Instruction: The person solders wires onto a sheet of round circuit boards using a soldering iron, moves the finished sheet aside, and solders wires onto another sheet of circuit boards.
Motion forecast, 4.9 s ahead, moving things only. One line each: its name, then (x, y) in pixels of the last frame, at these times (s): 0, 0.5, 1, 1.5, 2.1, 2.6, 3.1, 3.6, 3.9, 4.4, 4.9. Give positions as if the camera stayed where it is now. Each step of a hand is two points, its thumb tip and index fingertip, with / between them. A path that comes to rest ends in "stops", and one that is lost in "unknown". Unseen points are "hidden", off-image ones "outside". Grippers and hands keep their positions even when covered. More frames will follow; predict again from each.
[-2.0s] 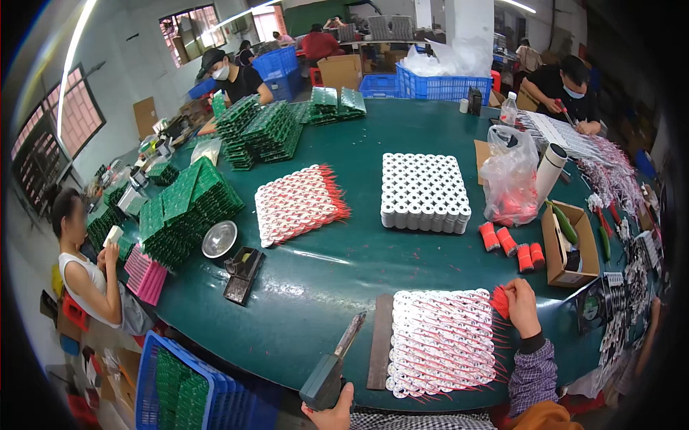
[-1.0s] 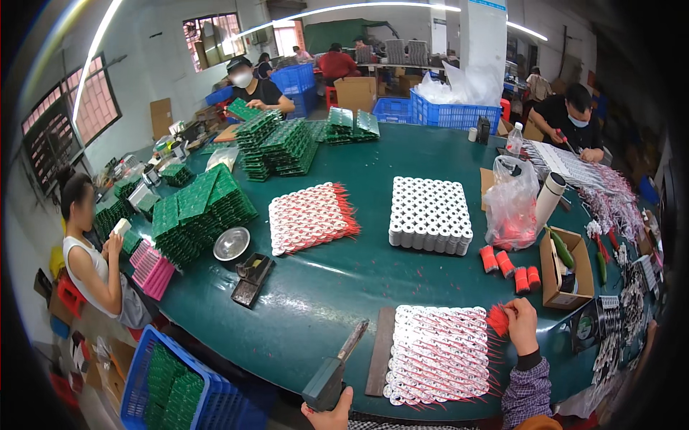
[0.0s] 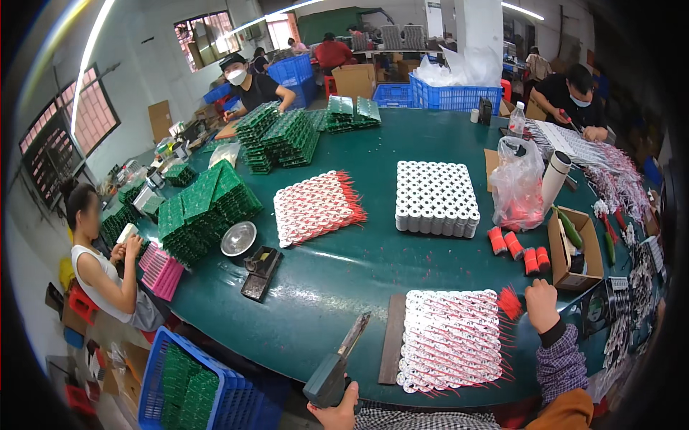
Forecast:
dark green soldering gun: (335, 368) (332, 371) (337, 360) (336, 335) (354, 339) (366, 336) (370, 336) (358, 342) (357, 343) (363, 345) (350, 350)
small bunch of red wires: hidden hidden (522, 299) (477, 305) (416, 308) (415, 306) (415, 306) stops
left hand: (355, 382)/(344, 379) (355, 388)/(345, 381) (356, 377)/(347, 367) (353, 360)/(336, 336) (362, 362)/(350, 342) (368, 356)/(360, 346) (377, 356)/(367, 351) (365, 363)/(354, 349) (362, 364)/(354, 348) (369, 364)/(360, 356) (355, 368)/(347, 356)
right hand: (531, 297)/(531, 299) (535, 303)/(536, 304) (528, 300)/(528, 300) (482, 300)/(470, 293) (425, 314)/(422, 310) (424, 313)/(420, 307) unknown

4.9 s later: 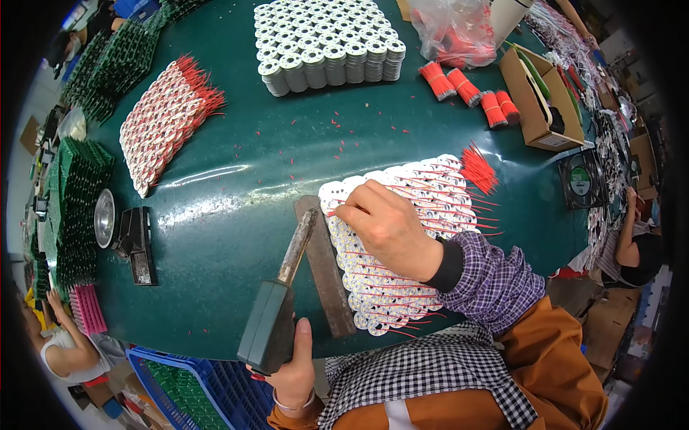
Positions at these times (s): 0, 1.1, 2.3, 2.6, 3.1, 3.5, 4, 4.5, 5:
dark green soldering gun: (276, 301) (297, 298) (298, 297) (298, 298) (285, 311) (294, 308) (281, 321) (302, 320) (307, 315)
small bunch of red wires: (333, 213) (344, 223) (342, 223) (343, 224) (341, 229) (340, 230) (343, 230) (355, 240) (354, 241)
left hand: (295, 322)/(277, 311) (318, 323)/(302, 316) (318, 321)/(305, 316) (317, 324)/(303, 316) (308, 334)/(286, 319) (311, 331)/(295, 320) (303, 340)/(283, 329) (318, 342)/(300, 328) (326, 338)/(314, 334)
right hand: (353, 222)/(349, 216) (361, 232)/(356, 225) (363, 234)/(359, 227) (365, 235)/(364, 229) (361, 237)/(351, 230) (360, 237)/(352, 232) (361, 239)/(360, 234) (372, 246)/(368, 244) (372, 246)/(369, 244)

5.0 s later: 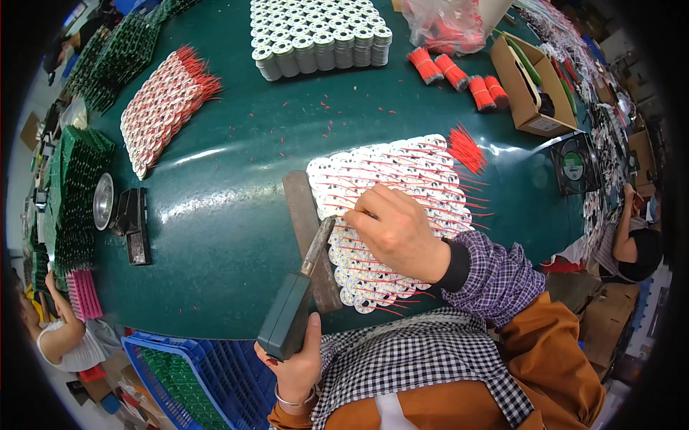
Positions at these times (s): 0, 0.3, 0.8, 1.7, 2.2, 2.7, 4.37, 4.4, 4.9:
dark green soldering gun: (295, 292) (271, 309) (246, 326) (244, 349) (244, 349) (247, 354) (206, 359) (204, 360) (201, 343)
sheet of round white circuit boards with red wires: (386, 223) (386, 223) (393, 218) (389, 211) (393, 216) (385, 213) (161, 95) (160, 101) (142, 111)
left hand: (314, 316)/(302, 312) (296, 329)/(274, 317) (278, 339)/(247, 326) (277, 358)/(248, 350) (278, 355)/(249, 349) (283, 360)/(257, 352) (229, 358)/(219, 355) (227, 356)/(217, 354) (229, 344)/(212, 342)
right hand: (360, 223)/(356, 220) (360, 224)/(354, 219) (432, 176)/(429, 140) (430, 172)/(432, 125) (448, 171)/(454, 137) (449, 221)/(463, 205) (194, 70)/(197, 67) (194, 70)/(195, 68) (173, 99)/(166, 100)

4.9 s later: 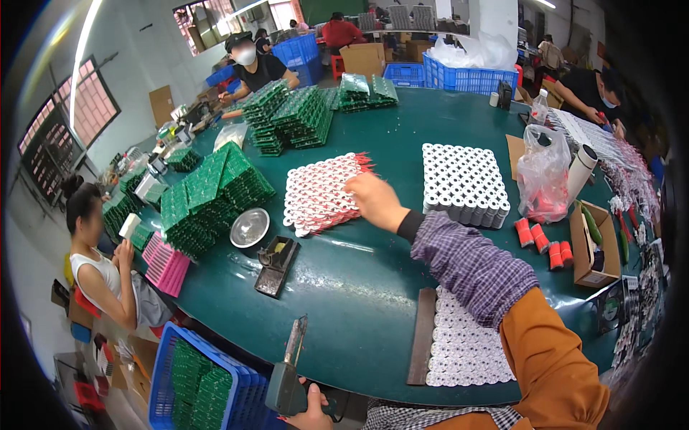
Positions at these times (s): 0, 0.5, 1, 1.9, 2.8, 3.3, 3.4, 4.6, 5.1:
dark green soldering gun: (287, 374) (285, 380) (289, 380) (294, 376) (291, 376) (289, 375) (290, 374) (352, 369) (392, 374)
left hand: (314, 385)/(298, 378) (313, 390)/(296, 382) (315, 391)/(300, 384) (321, 387)/(304, 381) (316, 386)/(300, 379) (314, 385)/(299, 378) (316, 384)/(301, 378) (369, 388)/(355, 370) (410, 394)/(395, 380)
right hand: (352, 196)/(346, 194) (349, 208)/(347, 206) (354, 209)/(351, 207) (364, 204)/(359, 201) (330, 212)/(329, 209) (340, 208)/(337, 202) (347, 217)/(341, 208) (540, 277)/(541, 272) (528, 294)/(530, 289)

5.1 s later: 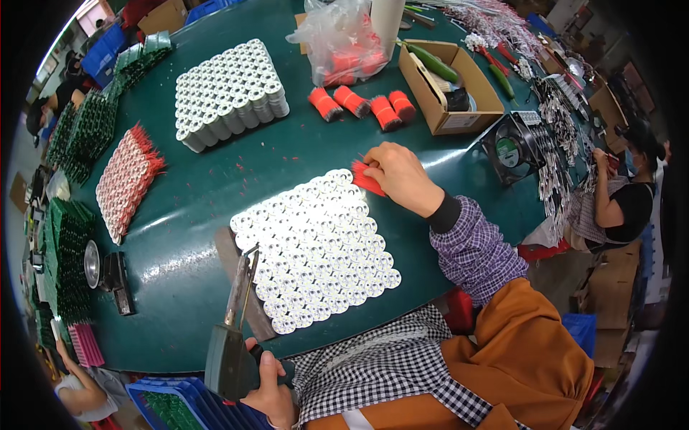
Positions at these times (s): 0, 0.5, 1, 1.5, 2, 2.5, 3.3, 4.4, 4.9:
dark green soldering gun: (231, 340) (252, 332) (258, 337) (259, 339) (291, 345) (325, 349) (335, 346) (336, 348) (323, 354)
small bunch of red wires: (364, 173) (362, 172) (363, 169) (378, 208) (394, 250) (389, 285) stops
left hand: (264, 354)/(242, 343) (284, 347)/(256, 336) (291, 352)/(264, 340) (293, 353)/(264, 340) (320, 362)/(291, 343) (337, 371)/(322, 354) (347, 367)/(336, 358) (346, 368)/(337, 359) (338, 373)/(326, 357)
right hand: (369, 171)/(370, 163) (368, 170)/(368, 166) (370, 167)/(367, 163) (419, 207)/(418, 207) (407, 249)/(403, 246) (401, 286)/(396, 280) (407, 289)/(395, 281) stops

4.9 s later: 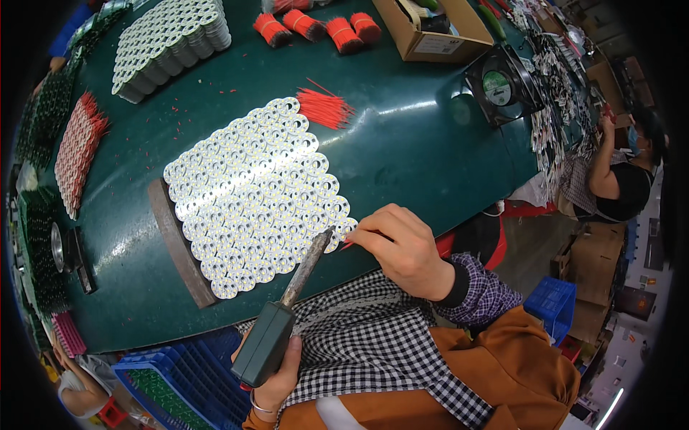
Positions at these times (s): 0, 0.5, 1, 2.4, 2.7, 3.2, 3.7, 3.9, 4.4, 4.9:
dark green soldering gun: (277, 319) (288, 306) (290, 302) (91, 362) (233, 260) (250, 247) (257, 293) (266, 298) (272, 299) (273, 299)
small bunch of red wires: (348, 243) (352, 231) (352, 231) (352, 231) (335, 267) (334, 263) (339, 221) stops
left hand: (294, 341)/(280, 323) (300, 330)/(288, 318) (300, 326)/(290, 316) (164, 401)/(134, 379) (267, 303)/(235, 270) (288, 284)/(259, 255) (280, 323)/(255, 302) (287, 329)/(263, 305) (293, 330)/(269, 304) (294, 330)/(271, 303)
right hand: (370, 241)/(357, 232) (369, 231)/(361, 224) (369, 233)/(359, 222) (370, 235)/(363, 223) (357, 267)/(345, 252) (358, 264)/(342, 253) (362, 224)/(348, 215) (357, 223)/(346, 217) stops

